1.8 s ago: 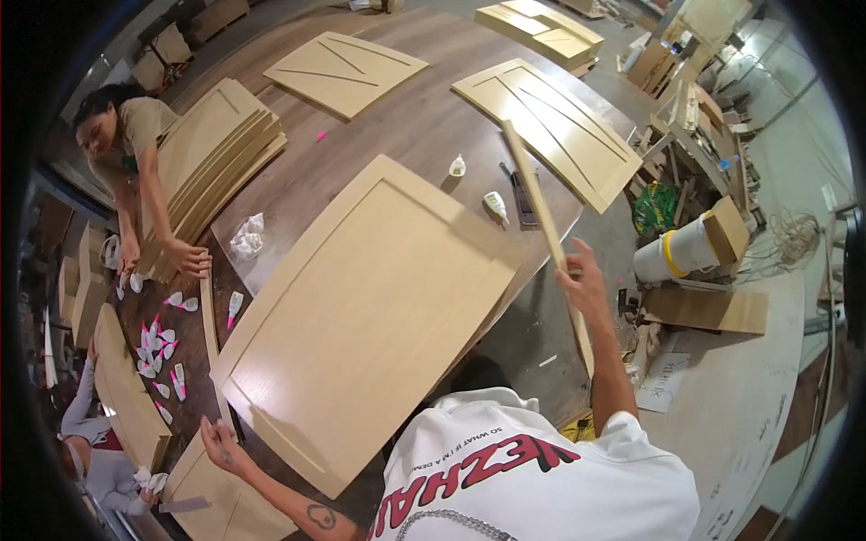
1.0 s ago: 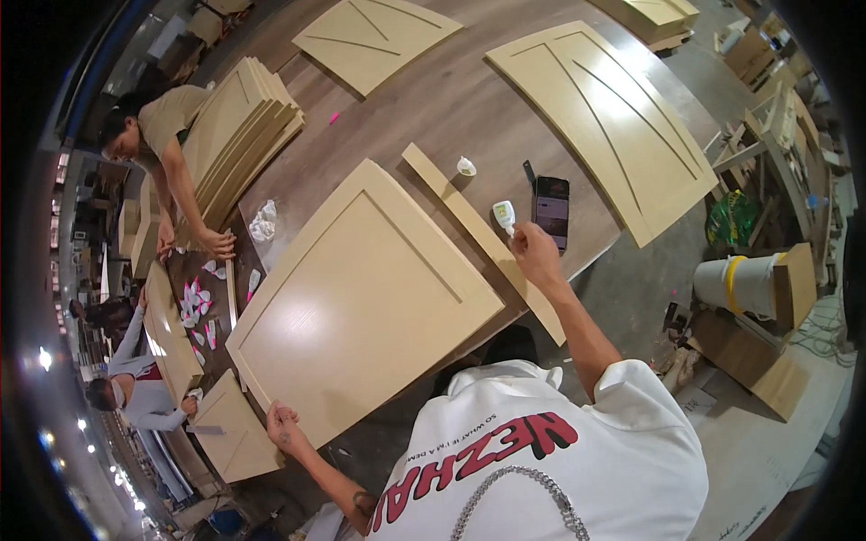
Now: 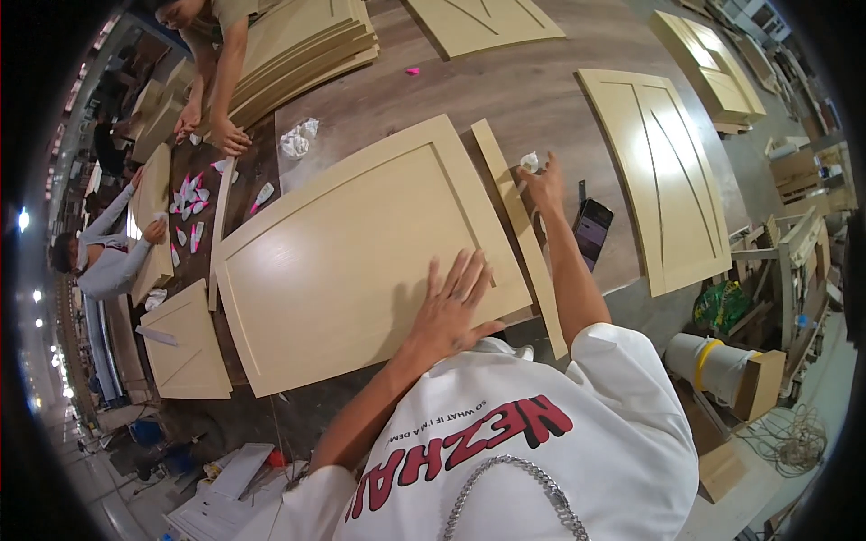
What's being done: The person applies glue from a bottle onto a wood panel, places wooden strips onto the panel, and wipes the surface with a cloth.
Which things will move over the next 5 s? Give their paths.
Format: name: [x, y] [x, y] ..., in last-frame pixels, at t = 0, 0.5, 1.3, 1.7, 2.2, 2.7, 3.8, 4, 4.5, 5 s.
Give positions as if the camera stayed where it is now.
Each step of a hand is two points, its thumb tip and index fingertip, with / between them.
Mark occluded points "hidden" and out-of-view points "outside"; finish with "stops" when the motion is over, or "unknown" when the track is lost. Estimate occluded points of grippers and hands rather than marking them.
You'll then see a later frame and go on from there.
large framed wood panel: [365, 260] [365, 260] [365, 260] [365, 260] [365, 260] [371, 262] [260, 236] [300, 273] [357, 263] [367, 267]
white glue bottle: [529, 162] [526, 158] [592, 232] [579, 241] [540, 165] [540, 165] hidden hidden hidden [534, 166]
left hand: [500, 329]/[485, 265] [515, 364]/[528, 316] [467, 152]/[448, 119] [412, 146]/[387, 127] [262, 260]/[238, 260] [240, 297]/[236, 309] [130, 332]/[137, 309] [139, 317]/[156, 306] [235, 298]/[244, 315] [251, 308]/[238, 312]
right hand: [523, 166]/[551, 152] [515, 157]/[524, 153] [582, 230]/[583, 225] [568, 237]/[569, 236] [532, 168]/[540, 170] [532, 172]/[546, 161] [593, 114]/[565, 109] [571, 93]/[545, 96] [514, 155]/[516, 168] [506, 219]/[520, 202]

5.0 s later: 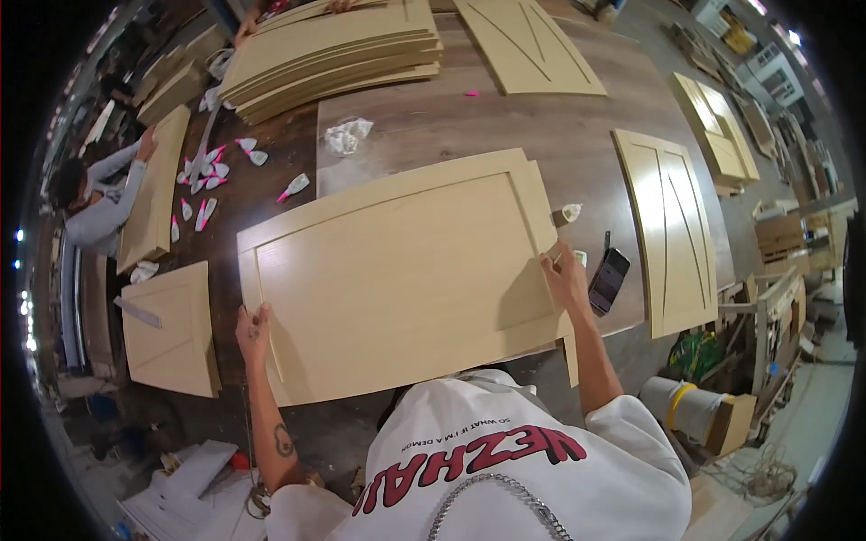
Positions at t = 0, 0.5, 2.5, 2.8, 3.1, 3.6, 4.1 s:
left hand: [263, 303]/[244, 303] [368, 247]/[362, 227] [382, 241]/[377, 240] [376, 246]/[372, 248] [394, 243]/[387, 241] [396, 249]/[386, 248] [280, 353]/[280, 353]
right hand: [546, 257]/[557, 244] [530, 271]/[552, 256] [586, 269]/[597, 256] [598, 265]/[606, 254] [596, 254]/[602, 244] [590, 248]/[596, 237] [592, 231]/[600, 222]

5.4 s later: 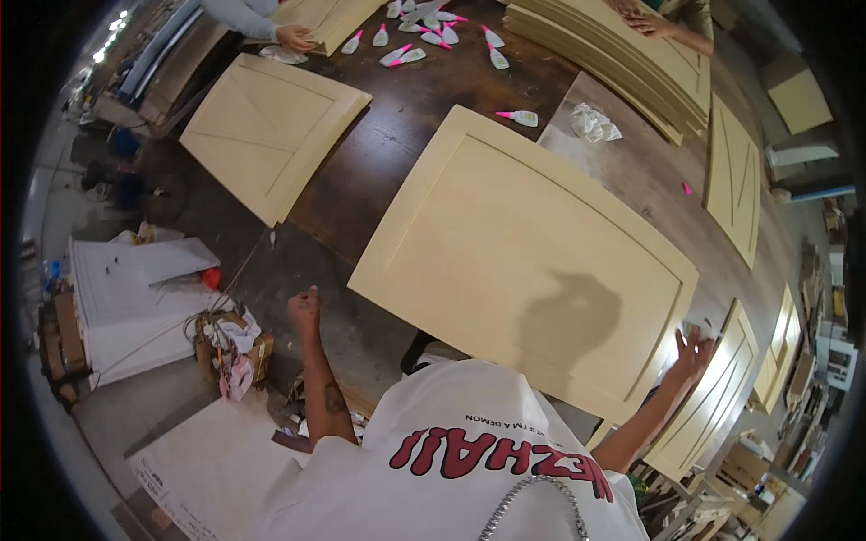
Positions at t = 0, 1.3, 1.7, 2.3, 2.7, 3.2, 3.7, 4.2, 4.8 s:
white glue bottle: [695, 331] [560, 249] [574, 239] [481, 233] [473, 226] [476, 225] [473, 220] [477, 218] [479, 227]
left hand: [314, 292]/[311, 295] [427, 177]/[417, 155] [430, 165]/[428, 156] [418, 145]/[428, 153] [408, 158]/[410, 172] [302, 163]/[340, 136] [311, 155]/[344, 137] [321, 149]/[352, 133] [329, 141]/[359, 130]
right hand: [697, 330]/[703, 321] [553, 255]/[564, 227] [562, 244]/[580, 216] [473, 228]/[477, 222] [464, 222]/[467, 211] [466, 221]/[472, 217] [463, 217]/[470, 213] [465, 216]/[472, 212] [469, 224]/[477, 226]

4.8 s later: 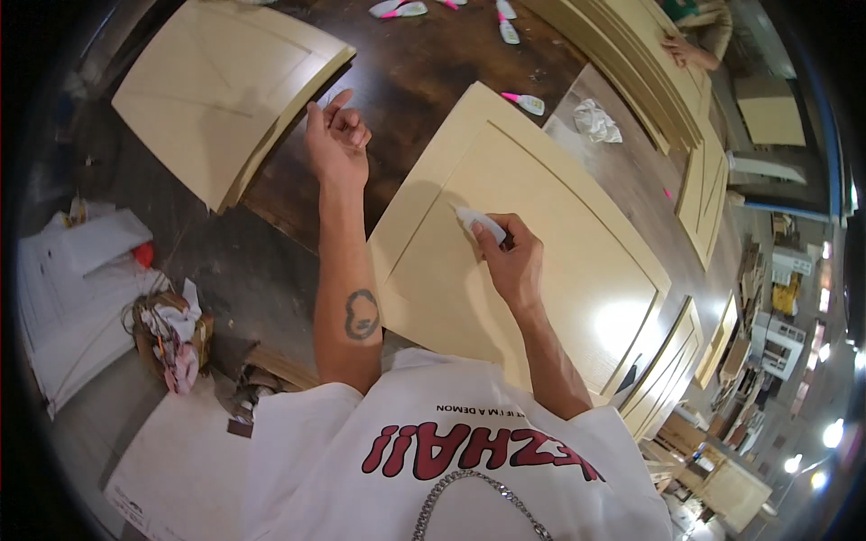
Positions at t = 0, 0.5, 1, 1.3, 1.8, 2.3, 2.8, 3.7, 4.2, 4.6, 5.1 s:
white glue bottle: [480, 226] [505, 273] [620, 304] [634, 306] [634, 300] [633, 299] [624, 338] [582, 401] [581, 396] [581, 400] [627, 368]
left hand: [309, 106]/[350, 95] [332, 138]/[351, 140] [332, 188]/[330, 185] [333, 167]/[329, 169] [320, 166]/[323, 168] [313, 163]/[319, 165] [333, 164]/[336, 164] [321, 148]/[323, 148] [326, 151]/[326, 149] [282, 152]/[292, 156] [331, 313]/[324, 310]
right hand: [480, 228]/[485, 228] [513, 278]/[501, 273] [617, 311]/[610, 307] [632, 309]/[623, 312] [634, 304]/[629, 309] [635, 305]/[628, 308] [621, 340]/[613, 339] [579, 404]/[571, 407] [578, 400]/[571, 403] [579, 403]/[571, 405] [620, 374]/[620, 367]

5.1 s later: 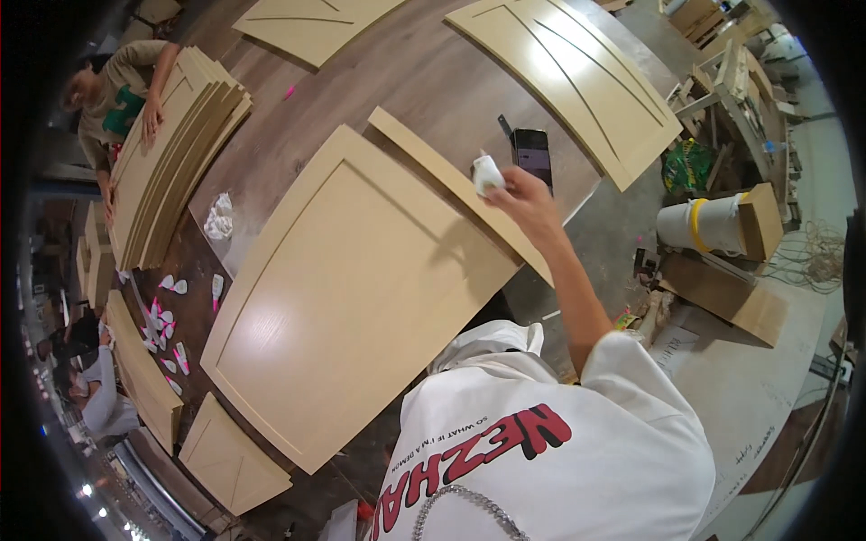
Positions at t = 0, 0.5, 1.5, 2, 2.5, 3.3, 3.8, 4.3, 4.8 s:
long flat wooden strip: [467, 193] [467, 193] [393, 147] [177, 290] [230, 269] [237, 320] [301, 357] [364, 341] [366, 340]
white glue bottle: [487, 174] [447, 127] stops
long metal ruler: hidden hidden hidden [225, 236] [210, 351] [250, 351] [221, 384] stops
left hand: [385, 433]/[389, 432] [408, 420]/[409, 415] [417, 223]/[405, 192] [273, 369]/[262, 292] [217, 428]/[229, 400] [246, 430]/[254, 426] [285, 402]/[260, 381] [312, 406]/[296, 382] [315, 402]/[298, 378]
right hand: [490, 191]/[488, 181] [448, 136]/[448, 127] [323, 101]/[296, 67] [129, 233]/[116, 168] [283, 247]/[233, 197] [313, 315]/[260, 287] [290, 384]/[238, 370] [504, 201]/[511, 182] [482, 212]/[480, 201]

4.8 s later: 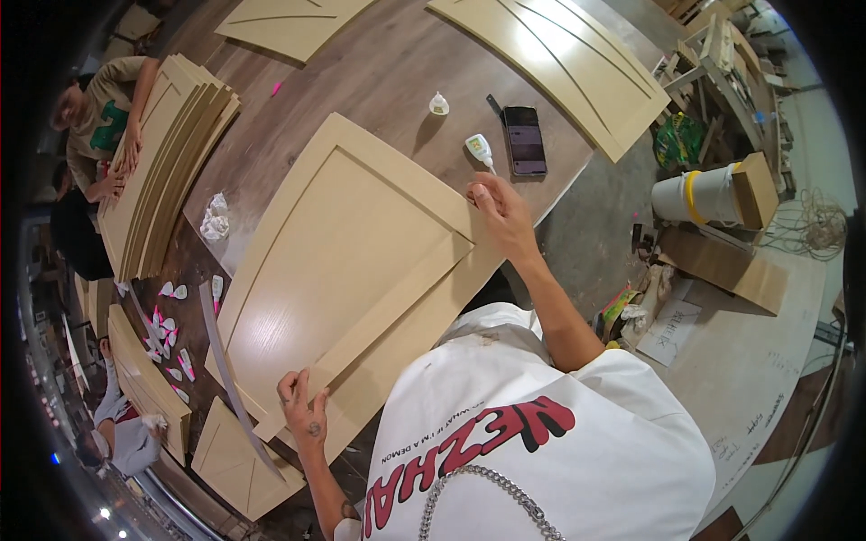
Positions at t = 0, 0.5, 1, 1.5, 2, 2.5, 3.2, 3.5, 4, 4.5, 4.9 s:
long flat wooden strip: [371, 327] [370, 325] [370, 323] [369, 318] [369, 317] [349, 328] [354, 318] [355, 318] [351, 323] stops
right hand: [477, 189]/[474, 179] [477, 189]/[475, 181] [479, 190]/[475, 183] [472, 195]/[468, 188] [468, 200]/[463, 191] [452, 249]/[463, 183] [482, 208]/[480, 158] [481, 211]/[479, 158] [474, 215]/[472, 164] [480, 212]/[476, 165] [475, 222]/[470, 170]

